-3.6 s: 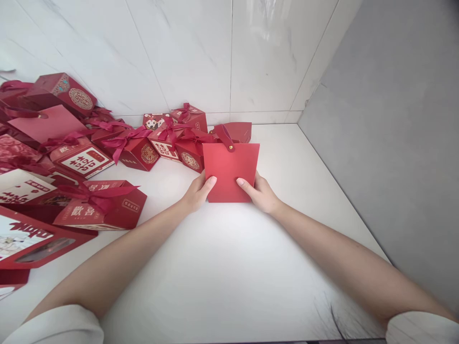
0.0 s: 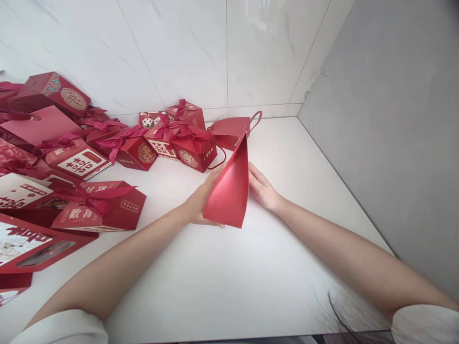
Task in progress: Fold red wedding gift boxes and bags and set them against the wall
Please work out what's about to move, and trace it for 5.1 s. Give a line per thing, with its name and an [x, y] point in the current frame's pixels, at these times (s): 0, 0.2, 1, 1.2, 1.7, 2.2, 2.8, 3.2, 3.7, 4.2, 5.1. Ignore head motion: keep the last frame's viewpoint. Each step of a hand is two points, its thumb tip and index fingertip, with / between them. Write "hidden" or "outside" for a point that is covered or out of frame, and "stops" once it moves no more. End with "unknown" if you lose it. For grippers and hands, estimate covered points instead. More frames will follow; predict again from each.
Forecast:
red gift bag with window and strap handle: [229, 189] [238, 177] [228, 165] [228, 165] [230, 162] stops
right hand: [245, 168]/[232, 165] [248, 170]/[229, 163] [249, 177]/[229, 161] [243, 183]/[227, 160] [245, 175]/[226, 163] stops

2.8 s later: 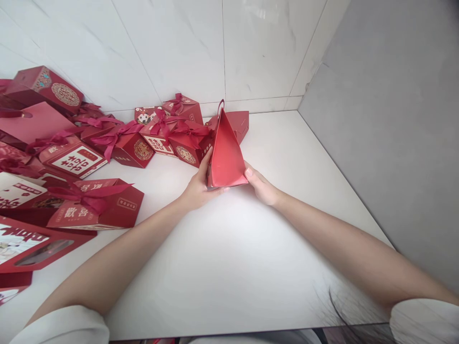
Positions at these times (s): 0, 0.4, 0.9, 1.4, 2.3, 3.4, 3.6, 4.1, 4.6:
left hand: [229, 190]/[216, 154] [229, 189]/[217, 153] [229, 189]/[217, 152] [229, 189]/[217, 153] [229, 190]/[220, 156] [229, 190]/[221, 163] [230, 190]/[223, 166] [231, 190]/[226, 167] [233, 190]/[224, 160]

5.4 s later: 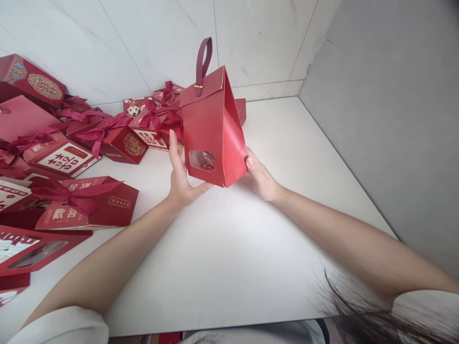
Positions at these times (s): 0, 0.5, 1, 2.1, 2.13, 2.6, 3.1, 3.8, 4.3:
red gift bag with window and strap handle: [212, 132] [231, 166] [225, 179] [216, 164] stops
left hand: [216, 189]/[174, 129] [220, 193]/[194, 150] unknown

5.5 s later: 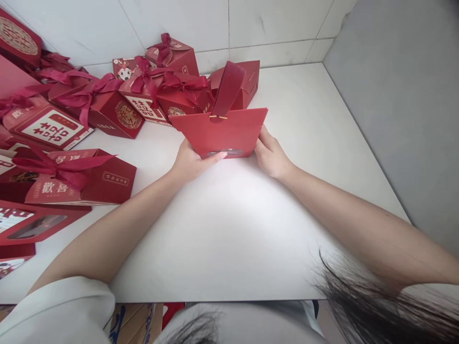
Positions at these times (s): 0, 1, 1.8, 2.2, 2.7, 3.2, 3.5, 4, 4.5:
red gift bag with window and strap handle: [220, 133] [227, 159] [214, 129] [207, 137] [207, 132] [208, 127] [207, 127] [206, 126] [229, 129]
left hand: [228, 156]/[221, 136] [218, 156]/[211, 130] [207, 150]/[209, 131] [196, 160]/[223, 142] [171, 125]/[213, 119] [184, 134]/[217, 123] [182, 131]/[215, 120] [181, 134]/[210, 120] [230, 178]/[192, 106]
right hand: [247, 130]/[239, 121] [260, 135]/[251, 110] [226, 174]/[253, 104] [223, 179]/[229, 132] [228, 168]/[237, 121] [231, 163]/[231, 128] [231, 163]/[230, 129] [231, 165]/[229, 129] [246, 146]/[232, 131]

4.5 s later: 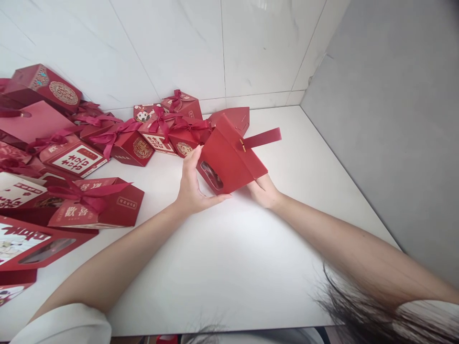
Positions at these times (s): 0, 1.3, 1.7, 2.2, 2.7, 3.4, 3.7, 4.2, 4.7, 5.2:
red gift bag with window and strap handle: [228, 161] [239, 165] [237, 162] [236, 161] [233, 162] [234, 163] [234, 162] [234, 162] [233, 162] [243, 161]
left hand: [230, 201]/[200, 145] [230, 209]/[217, 160] [230, 207]/[217, 155] [231, 203]/[220, 153] [229, 198]/[221, 153] [229, 197]/[221, 152] [229, 197]/[221, 152] [230, 196]/[222, 151] [230, 197]/[222, 153] [229, 205]/[231, 179]
right hand: [243, 174]/[231, 162] [252, 156]/[241, 163] [249, 156]/[245, 165] [248, 155]/[242, 162] [248, 152]/[238, 158] [248, 151]/[237, 157] [247, 153]/[237, 158] [247, 152]/[236, 157] [247, 153]/[236, 157] [253, 157]/[235, 156]

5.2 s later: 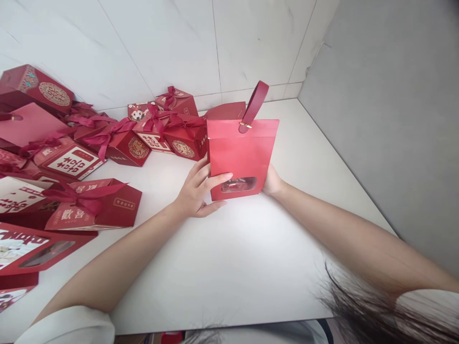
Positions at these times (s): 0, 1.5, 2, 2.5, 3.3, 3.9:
red gift bag with window and strap handle: [240, 158] [211, 166] [207, 173] [208, 168] [206, 163] [206, 160]
left hand: [227, 203]/[228, 176] [214, 180]/[211, 159] [210, 174]/[210, 161] [211, 181]/[212, 161] [209, 182]/[209, 172] [210, 182]/[212, 166]
right hand: [249, 153]/[231, 153] [246, 173]/[235, 143] [229, 195]/[227, 150] [226, 196]/[228, 148] [229, 188]/[228, 147] [230, 187]/[230, 152]

